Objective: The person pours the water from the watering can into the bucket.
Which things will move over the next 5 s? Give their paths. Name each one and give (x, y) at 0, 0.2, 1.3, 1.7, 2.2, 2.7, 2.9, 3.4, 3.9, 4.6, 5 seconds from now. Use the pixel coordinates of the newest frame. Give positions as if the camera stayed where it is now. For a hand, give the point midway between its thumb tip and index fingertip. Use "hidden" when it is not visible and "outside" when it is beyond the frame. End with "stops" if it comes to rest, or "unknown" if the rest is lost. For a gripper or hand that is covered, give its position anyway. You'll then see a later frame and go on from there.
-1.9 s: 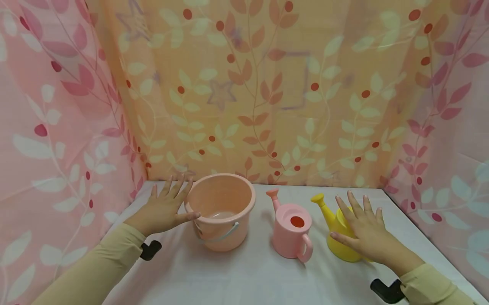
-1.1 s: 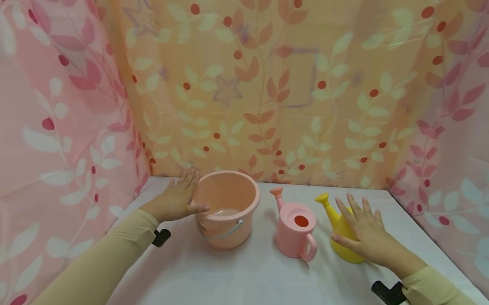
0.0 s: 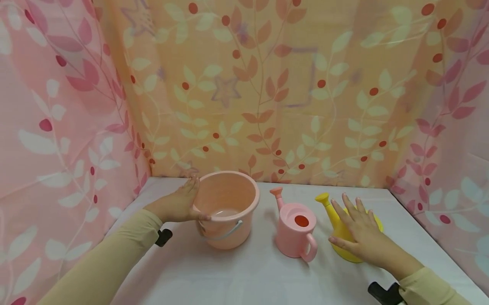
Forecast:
right hand: (331, 220) (329, 221) (309, 231) (309, 233) (307, 249) (305, 246) (307, 244) (309, 241) (310, 239) (317, 234) (320, 232)

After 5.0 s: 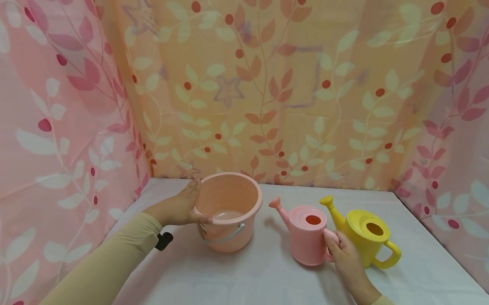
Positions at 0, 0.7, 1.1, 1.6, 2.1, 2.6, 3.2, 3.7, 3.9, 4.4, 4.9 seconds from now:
pink watering can: (307, 236) (315, 222) (318, 212) (316, 199) (312, 191) (309, 186) (300, 187) (296, 186) (294, 185) (291, 185) (289, 185)
right hand: (325, 236) (335, 223) (342, 213) (340, 199) (335, 186) (332, 181) (321, 178) (312, 175) (311, 175) (304, 174) (301, 174)

